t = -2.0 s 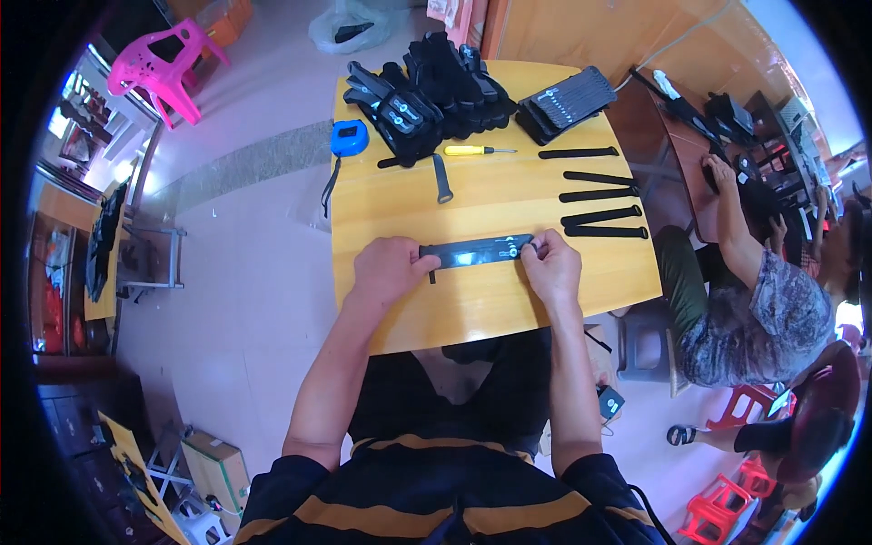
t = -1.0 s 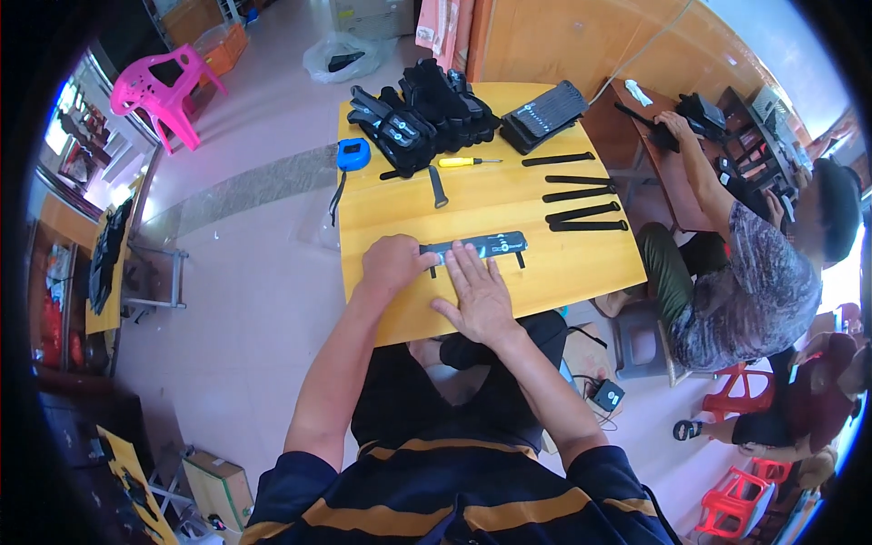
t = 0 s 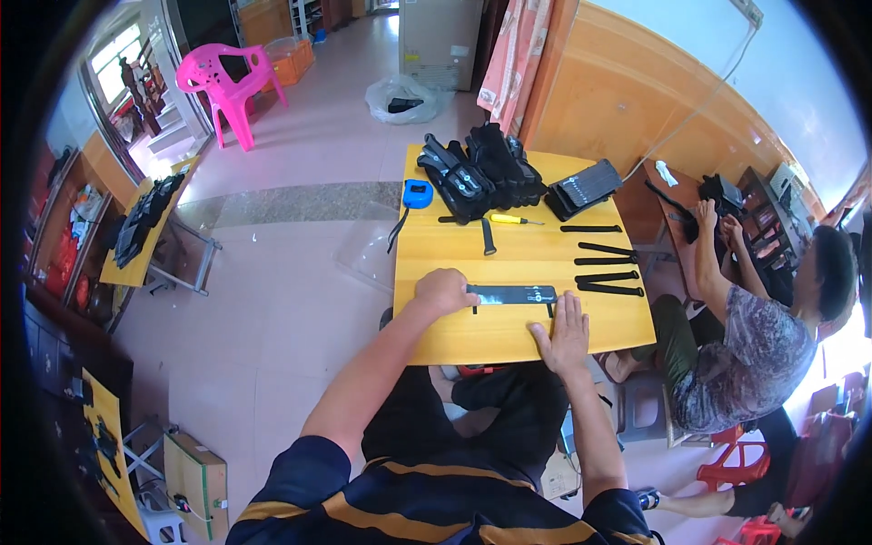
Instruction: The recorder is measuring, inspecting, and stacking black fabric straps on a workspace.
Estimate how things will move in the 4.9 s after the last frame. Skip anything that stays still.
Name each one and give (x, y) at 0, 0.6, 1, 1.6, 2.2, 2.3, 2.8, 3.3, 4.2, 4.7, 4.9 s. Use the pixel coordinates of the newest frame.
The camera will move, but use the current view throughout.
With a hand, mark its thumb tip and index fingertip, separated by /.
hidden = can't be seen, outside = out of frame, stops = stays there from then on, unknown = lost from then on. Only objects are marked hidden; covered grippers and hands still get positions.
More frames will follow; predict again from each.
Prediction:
black strap with white logo: (486, 233) (478, 233) (472, 232) (439, 236) (437, 244) (436, 244) (393, 242) (426, 271) (493, 328) (510, 329) (512, 323)
left hand: (478, 301)/(459, 296) (499, 253)/(491, 251) (470, 263)/(468, 261) (415, 278)/(405, 282) (420, 276)/(410, 278) (418, 277)/(408, 280) (376, 271)/(367, 276) (367, 312)/(354, 316) (435, 332)/(437, 343) (450, 327)/(447, 339) (450, 323)/(449, 333)
right hand: (532, 326)/(564, 295) (471, 218)/(478, 185) (465, 205)/(469, 173) (454, 198)/(465, 171) (453, 230)/(462, 225) (458, 237)/(465, 231) (462, 229)/(467, 229) (459, 277)/(464, 271) (492, 319)/(480, 318) (537, 326)/(535, 328) (547, 325)/(546, 329)

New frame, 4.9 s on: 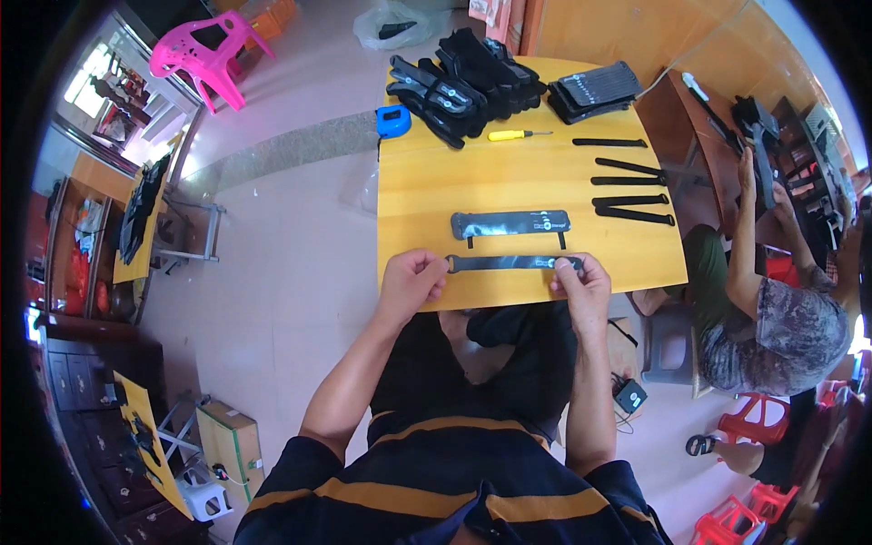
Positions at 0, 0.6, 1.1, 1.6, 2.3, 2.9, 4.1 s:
black strap with white logo: (512, 262) (515, 246) (510, 235) stops
left hand: (444, 261)/(444, 273) (448, 250)/(446, 259) (450, 243)/(445, 252) (439, 243)/(431, 252) (455, 240)/(448, 247) stops
right hand: (560, 260)/(559, 265) (569, 245)/(568, 257) (568, 230)/(568, 245) (557, 229)/(556, 244) (579, 232)/(571, 246) (577, 229)/(570, 244) (572, 227)/(565, 239)

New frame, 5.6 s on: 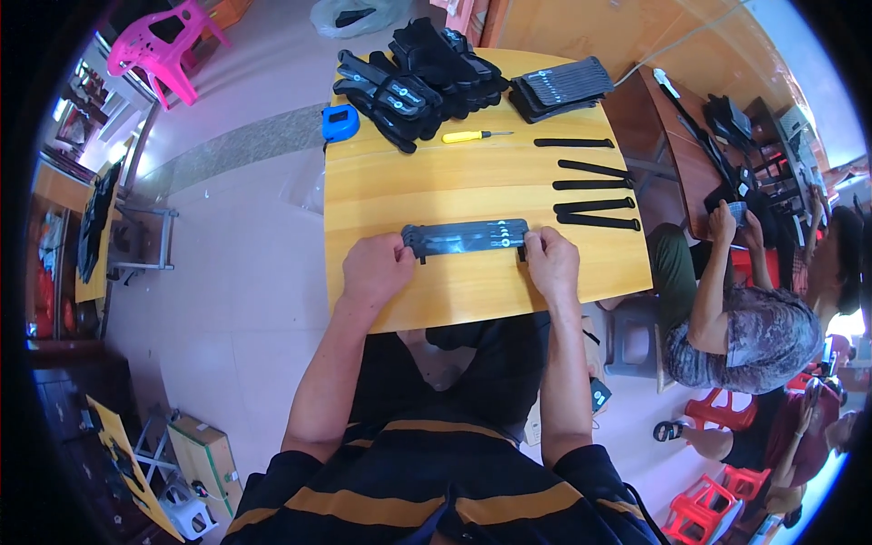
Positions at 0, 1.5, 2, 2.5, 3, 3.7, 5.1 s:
left hand: (407, 251)/(396, 259) (417, 292)/(412, 243) (424, 299)/(411, 240) (429, 295)/(419, 238) unknown
right hand: (529, 232)/(533, 243) (419, 300)/(429, 247) (480, 279)/(512, 230) (422, 302)/(450, 247) (489, 273)/(526, 232) (480, 276)/(511, 233) (608, 234)/(614, 230)

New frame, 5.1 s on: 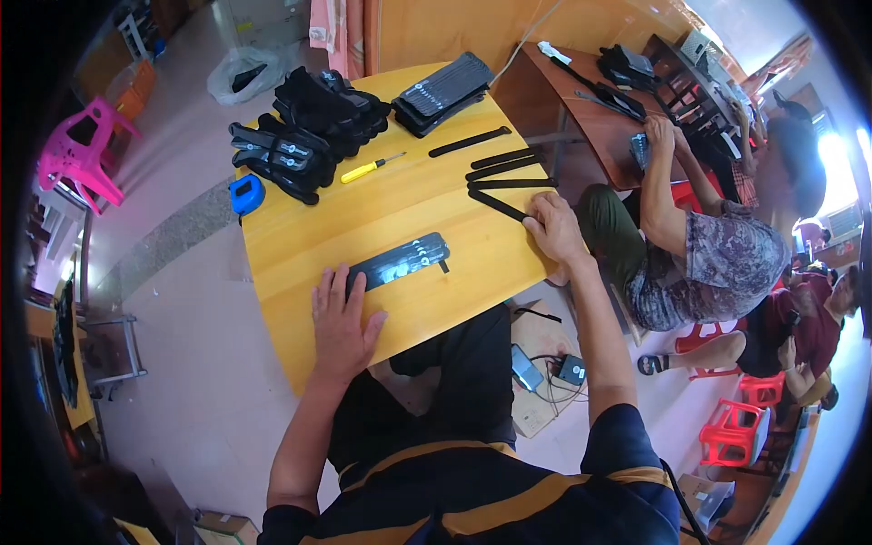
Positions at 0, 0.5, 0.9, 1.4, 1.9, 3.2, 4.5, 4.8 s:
black strap with white logo: (504, 208) (487, 230) (480, 230) (465, 210) (427, 191) (313, 178) (399, 303) (406, 288)
black fabric strap: (512, 184) (493, 204) (487, 206) (480, 209) (473, 211) (456, 202) (503, 197) (503, 197)
left hand: (381, 315)/(360, 278) (428, 289)/(420, 245) (469, 230)/(469, 222) (464, 213)/(463, 205) (445, 200)/(441, 197) (320, 164)/(328, 167) (338, 316)/(331, 305) (351, 321)/(347, 313)
right hand: (530, 217)/(535, 211) (489, 232)/(490, 227) (485, 211)/(482, 220) (471, 229)/(478, 202) (471, 224)/(494, 196) (460, 249)/(480, 206) (448, 273)/(447, 267) (456, 258)/(455, 255)

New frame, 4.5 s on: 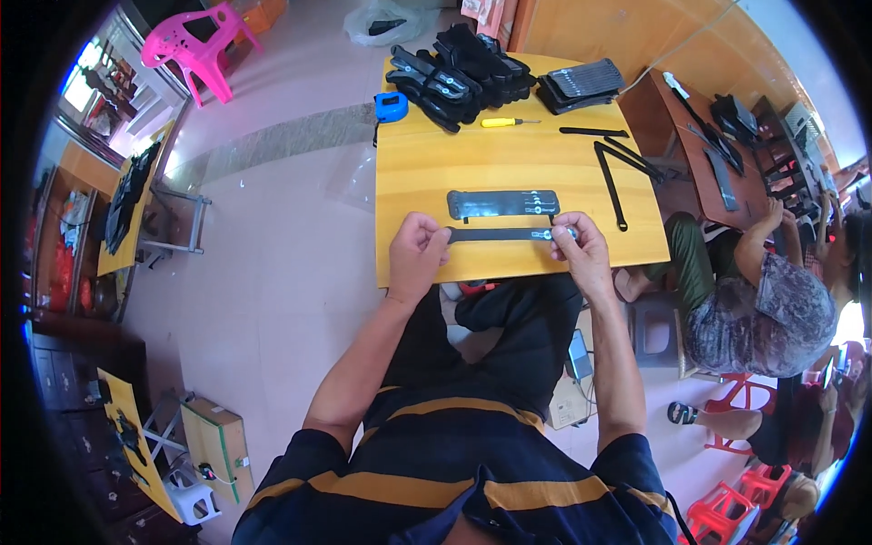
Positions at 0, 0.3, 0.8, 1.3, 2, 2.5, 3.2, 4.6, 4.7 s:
black strap with white logo: (507, 234) (516, 225) (510, 217) stops

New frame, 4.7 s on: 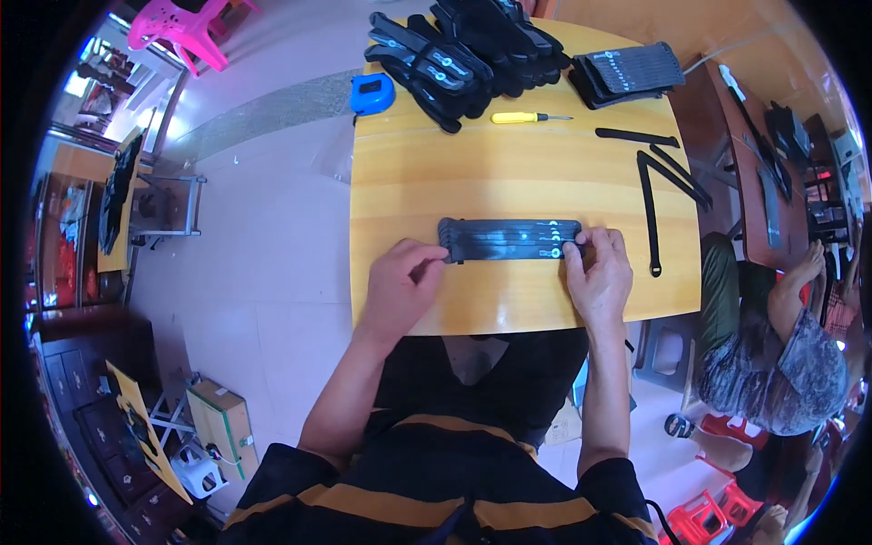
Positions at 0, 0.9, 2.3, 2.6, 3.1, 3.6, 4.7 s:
black fabric strap: (650, 211) (650, 211) (650, 211) (650, 211) (650, 211) (638, 211) (617, 249)
black fabric strap: (674, 177) (674, 177) (674, 177) (674, 177) (648, 164) (655, 176) hidden
black fabric strap: (680, 169) (680, 169) (680, 169) (680, 169) (664, 162) (679, 181) hidden
left hand: (433, 265)/(438, 256) (461, 299)/(455, 238) (455, 288)/(449, 228) (479, 285)/(480, 225) (631, 288)/(647, 237) (632, 294)/(645, 243) (575, 346)/(598, 284)
right hand: (570, 247)/(583, 241) (460, 312)/(490, 241) (574, 273)/(616, 237) (668, 210)/(679, 191) (649, 181)/(654, 159) (620, 171)/(638, 143) unknown

